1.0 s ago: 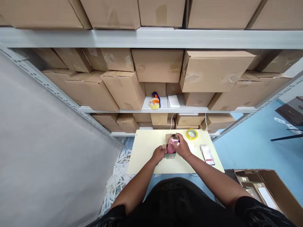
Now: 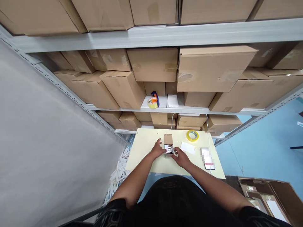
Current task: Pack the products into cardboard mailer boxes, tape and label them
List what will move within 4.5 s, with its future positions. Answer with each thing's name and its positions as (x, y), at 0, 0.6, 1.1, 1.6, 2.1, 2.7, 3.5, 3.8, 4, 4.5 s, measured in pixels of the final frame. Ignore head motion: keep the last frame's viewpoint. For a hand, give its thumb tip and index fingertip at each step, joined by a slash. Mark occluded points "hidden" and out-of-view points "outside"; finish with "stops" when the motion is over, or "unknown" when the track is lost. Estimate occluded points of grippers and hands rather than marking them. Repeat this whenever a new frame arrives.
green and white product box: (168, 150) (168, 151) (168, 150) (167, 152) (165, 149) (143, 132) stops
blue and orange tape dispenser: (153, 100) (153, 100) (153, 100) (153, 100) (153, 100) (153, 100) (154, 100) (163, 121) (170, 143) (179, 156)
left hand: (166, 151)/(163, 141) (166, 154)/(169, 151) (166, 155)/(169, 152) (167, 158)/(165, 149) (164, 157)/(161, 148) (140, 137)/(140, 132) (135, 153)/(136, 151) (137, 153)/(139, 152) (140, 153)/(142, 151) (154, 161)/(155, 159)
right hand: (172, 155)/(173, 151) (173, 156)/(173, 153) (172, 154)/(173, 153) (172, 157)/(171, 153) (167, 157)/(167, 150) (142, 138)/(145, 134) (155, 102)/(159, 103) (166, 124)/(167, 123) (174, 147)/(175, 147) (182, 159)/(183, 159)

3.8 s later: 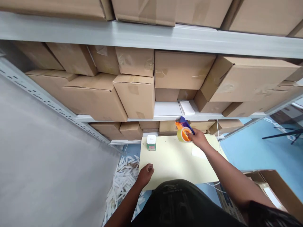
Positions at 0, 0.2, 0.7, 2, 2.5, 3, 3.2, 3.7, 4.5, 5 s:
blue and orange tape dispenser: (184, 130) (190, 152) (193, 164) (197, 164) (199, 167) stops
left hand: (153, 169)/(154, 166) (156, 168)/(157, 165) (175, 175)/(175, 172) (184, 191)/(182, 187) outside outside outside unknown
right hand: (188, 133)/(187, 132) (195, 155)/(194, 155) (198, 166)/(198, 165) (203, 167)/(203, 168) (192, 190)/(192, 188) outside outside unknown

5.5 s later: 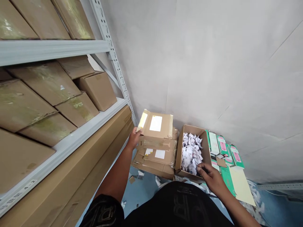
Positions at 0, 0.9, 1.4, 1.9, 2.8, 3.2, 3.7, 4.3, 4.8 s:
cardboard mailer box: (178, 145) (253, 165) outside outside outside hidden outside outside outside
right hand: (198, 168)/(197, 169) (274, 193)/(261, 184) outside unknown

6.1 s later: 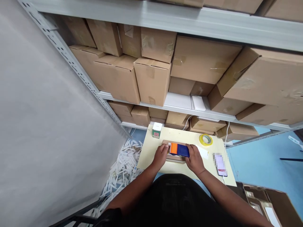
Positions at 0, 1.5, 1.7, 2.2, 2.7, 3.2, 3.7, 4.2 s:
blue and orange tape dispenser: (179, 150) (176, 150) (183, 151) (181, 151) (179, 150) (185, 148) (203, 153) (204, 169)
cardboard mailer box: (173, 154) (175, 155) (175, 155) (175, 155) (176, 153) (177, 151) (181, 149) (181, 148)
left hand: (167, 145)/(169, 150) (165, 147)/(165, 149) (157, 148)/(158, 149) (161, 149)/(161, 147) (173, 160)/(171, 145) (171, 157)/(169, 143) (172, 157)/(171, 143) (169, 152)/(171, 143)
right hand: (187, 155)/(185, 144) (181, 155)/(181, 144) (185, 156)/(184, 145) (184, 157)/(184, 147) (183, 155)/(182, 146) (187, 154)/(186, 143) (205, 158)/(205, 148) (204, 171)/(202, 164)

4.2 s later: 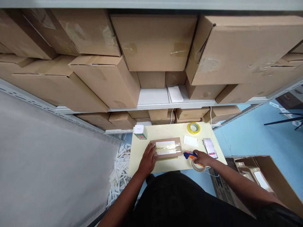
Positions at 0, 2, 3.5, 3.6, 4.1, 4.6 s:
blue and orange tape dispenser: (195, 160) (194, 153) stops
cardboard mailer box: (166, 148) (165, 154) (169, 192) (157, 222) outside outside
left hand: (155, 155)/(156, 145) (151, 156)/(152, 156) (150, 225)/(147, 203) outside unknown
right hand: (194, 161)/(193, 155) (181, 156)/(179, 153) (181, 167)/(181, 167) (170, 186)/(170, 181) unknown

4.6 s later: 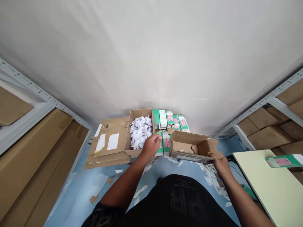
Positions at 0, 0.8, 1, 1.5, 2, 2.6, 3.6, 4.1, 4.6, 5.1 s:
green and white product box: (284, 161) (284, 161) (284, 161) (284, 161) (284, 161) (284, 161) (284, 161) (284, 161) (278, 150) (299, 165)
cardboard mailer box: (194, 148) (175, 150) (175, 149) (175, 148) (178, 146) (183, 144) (288, 190) (291, 185) stops
wad of crumpled white paper: hidden hidden (149, 137) (144, 130) (168, 152) (173, 148) (259, 177) (266, 174) stops
left hand: (161, 138)/(162, 137) (150, 142)/(149, 136) (150, 143)/(150, 134) (144, 131)/(145, 129) (163, 149)/(165, 151) (169, 144)/(166, 135) (274, 169)/(271, 166) (285, 157)/(276, 159) (298, 157)/(296, 151) outside/(302, 147)
right hand: (209, 153)/(208, 153) (189, 151)/(189, 152) (187, 149)/(188, 151) (187, 149)/(187, 150) unknown

